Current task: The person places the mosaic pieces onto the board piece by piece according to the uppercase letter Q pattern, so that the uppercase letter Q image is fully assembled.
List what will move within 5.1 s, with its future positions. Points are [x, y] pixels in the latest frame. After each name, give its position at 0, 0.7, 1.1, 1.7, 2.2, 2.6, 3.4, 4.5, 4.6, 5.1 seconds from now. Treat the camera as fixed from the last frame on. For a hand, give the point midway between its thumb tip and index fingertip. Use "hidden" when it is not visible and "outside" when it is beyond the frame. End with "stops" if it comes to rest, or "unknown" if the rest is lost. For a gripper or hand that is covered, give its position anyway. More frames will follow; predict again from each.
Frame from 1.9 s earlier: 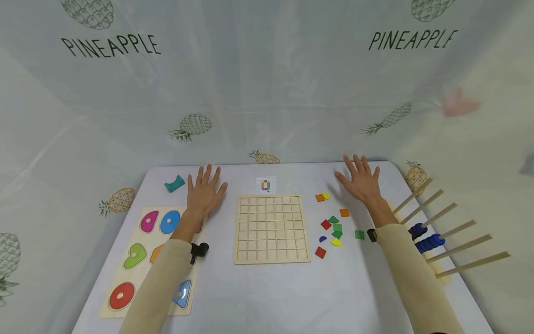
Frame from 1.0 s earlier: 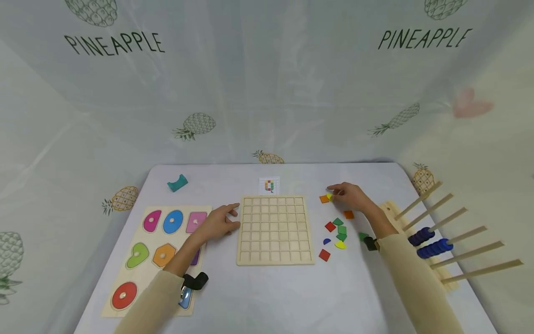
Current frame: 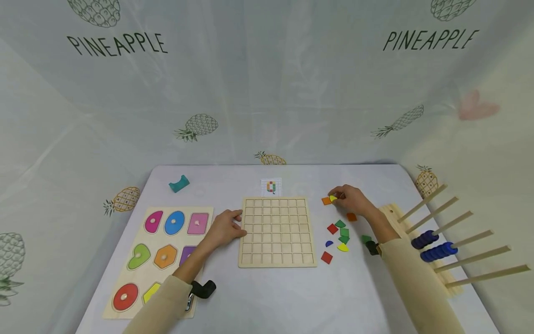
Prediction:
yellow quarter-circle mosaic piece: [333, 198] [334, 198] [332, 199] [308, 198] [285, 202] [274, 206] [267, 210] stops
right hand: [335, 200] [337, 200] [334, 198] [311, 196] [288, 200] [275, 204] [268, 210] stops

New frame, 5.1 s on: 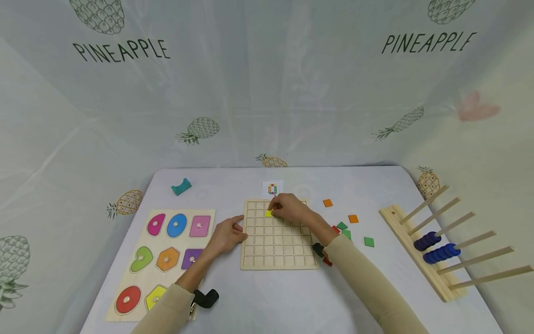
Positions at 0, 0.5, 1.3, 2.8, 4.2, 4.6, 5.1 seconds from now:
red square mosaic piece: [335, 228] [335, 228] [335, 228] [328, 226] [296, 221] [287, 215] [281, 209]
right hand: [271, 214] [289, 211] [332, 225] [331, 228] [297, 223] [288, 216] [281, 209]

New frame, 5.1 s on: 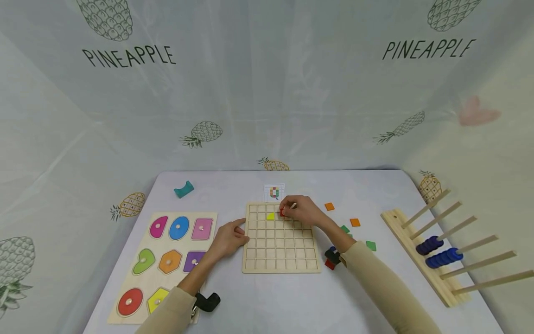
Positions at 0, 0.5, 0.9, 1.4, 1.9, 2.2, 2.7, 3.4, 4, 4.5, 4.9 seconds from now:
right hand: [283, 212] [280, 211] [280, 215] [278, 215] [278, 217] [279, 216] [279, 216] [280, 216] [292, 208] [317, 203] [341, 216]

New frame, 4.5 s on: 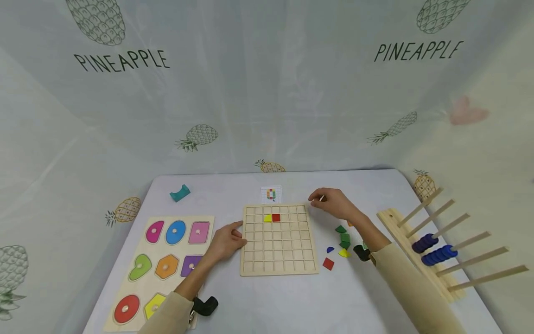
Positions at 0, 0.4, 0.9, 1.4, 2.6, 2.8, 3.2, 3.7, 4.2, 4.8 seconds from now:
yellow quarter-circle mosaic piece: [343, 253] [343, 253] [343, 253] [343, 253] [338, 253] [338, 254] [334, 250] [324, 240] [314, 237] [310, 229]
right hand: [313, 204] [337, 217] [347, 248] [347, 256] [342, 258] [341, 259] [337, 254] [327, 244] [318, 241] [309, 234]

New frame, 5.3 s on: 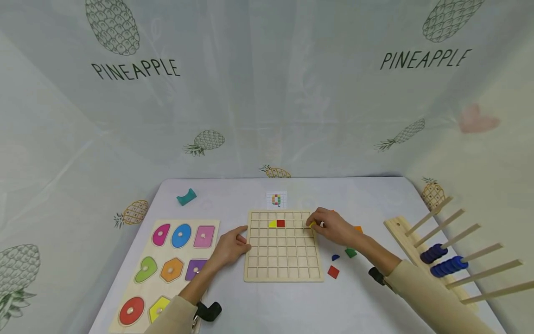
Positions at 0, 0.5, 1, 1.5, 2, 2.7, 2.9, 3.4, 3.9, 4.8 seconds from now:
yellow quarter-circle mosaic piece: [312, 225] [304, 219] [302, 214] [296, 218] [292, 223] [289, 225] stops
right hand: [312, 229] [305, 224] [303, 217] [297, 218] [293, 223] [289, 224] stops

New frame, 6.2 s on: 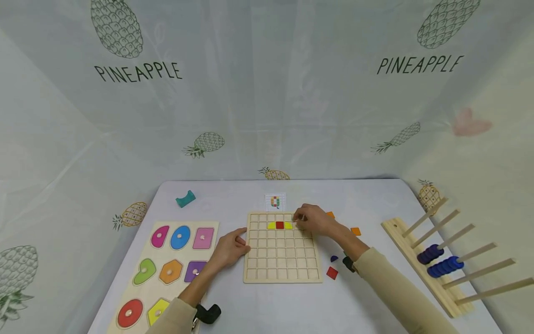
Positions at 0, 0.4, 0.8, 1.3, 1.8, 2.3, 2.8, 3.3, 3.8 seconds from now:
green square mosaic piece: hidden [349, 246] [349, 246] [349, 246] [349, 246] [347, 246] [348, 244] [342, 242] [333, 237]
right hand: [298, 225] [311, 219] [329, 222] [349, 241] [353, 250] [352, 249] [352, 249] [347, 246] [338, 240]

